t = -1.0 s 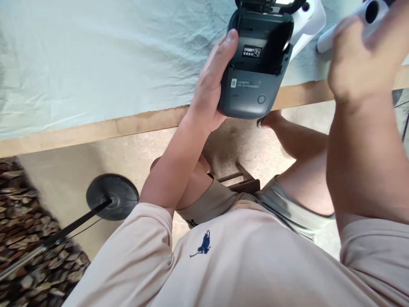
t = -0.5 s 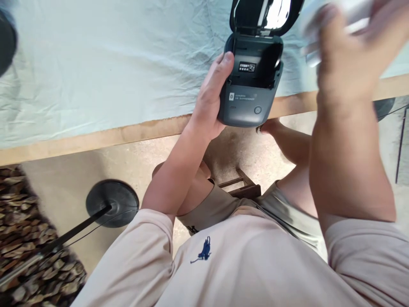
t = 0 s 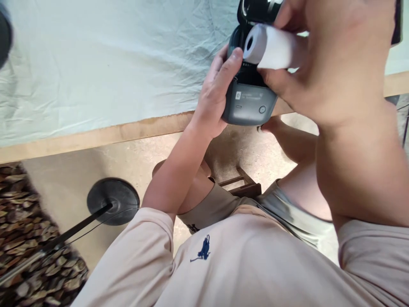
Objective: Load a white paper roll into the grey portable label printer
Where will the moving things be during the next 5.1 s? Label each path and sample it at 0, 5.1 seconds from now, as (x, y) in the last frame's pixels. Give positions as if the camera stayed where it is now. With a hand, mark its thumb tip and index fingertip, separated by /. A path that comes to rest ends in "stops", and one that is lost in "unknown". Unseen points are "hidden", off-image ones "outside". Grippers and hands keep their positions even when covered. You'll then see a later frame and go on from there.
left hand: (238, 50)/(258, 35) (245, 45)/(256, 48)
right hand: (265, 76)/(264, 20) (269, 88)/(256, 33)

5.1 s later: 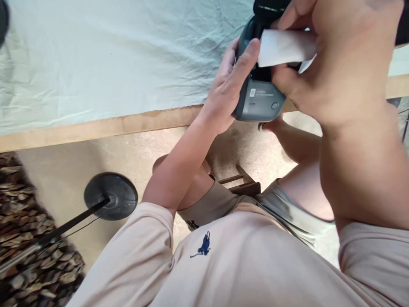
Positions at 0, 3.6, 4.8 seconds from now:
grey portable label printer: (263, 85) (259, 59) (221, 62)
white paper roll with wide core: (286, 47) outside (330, 13)
left hand: (258, 36)/(268, 39) (234, 20)/outside (186, 35)/(238, 21)
right hand: (278, 83)/(270, 23) outside (268, 80)/(258, 39)

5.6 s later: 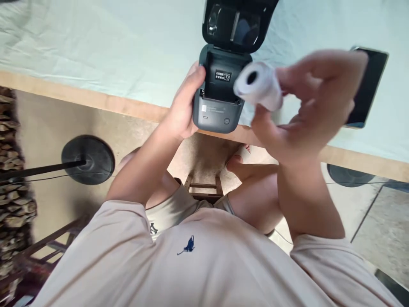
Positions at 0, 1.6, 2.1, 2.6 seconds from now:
grey portable label printer: (220, 92) (217, 96) (215, 90) (221, 101)
white paper roll with narrow core: (259, 85) (214, 121) (211, 108) (222, 88)
left hand: (199, 61)/(219, 61) (208, 86)/(219, 78) (189, 65)/(215, 77) (205, 68)/(231, 80)
right hand: (264, 109)/(274, 77) (223, 101)/(242, 50) unknown

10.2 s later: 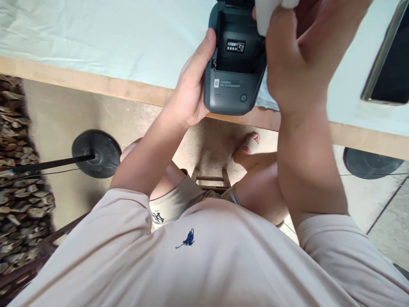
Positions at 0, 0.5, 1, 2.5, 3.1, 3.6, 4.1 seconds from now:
grey portable label printer: (234, 67) (236, 65) (237, 77) (235, 66) (232, 64) (242, 72) (243, 76)
white paper roll with narrow core: hidden hidden (257, 33) (226, 102) (225, 91) (247, 55) (249, 65)
left hand: (213, 26)/(249, 32) (212, 26)/(251, 36) (225, 35)/(248, 41) (219, 55)/(233, 34) (200, 38)/(235, 30) (229, 44)/(253, 24) (231, 56)/(251, 33)

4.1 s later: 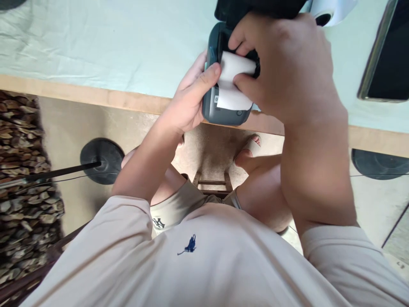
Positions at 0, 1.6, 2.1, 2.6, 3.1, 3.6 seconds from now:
grey portable label printer: (230, 84) (228, 71) (227, 71) (226, 75) (224, 71) (230, 70)
white paper roll with narrow core: (236, 72) (274, 17) stops
white paper roll with wide core: (326, 12) (326, 12) outside (240, 39) (221, 62) (226, 96)
left hand: (217, 66)/(233, 43) (207, 49)/(230, 38) (206, 50)/(232, 46) (210, 53)/(228, 47) (215, 69)/(226, 53) (215, 82)/(222, 33)
right hand: (248, 80)/(231, 48) outside (325, 7)/outside (251, 66)/(244, 38) (267, 21)/(251, 30) unknown

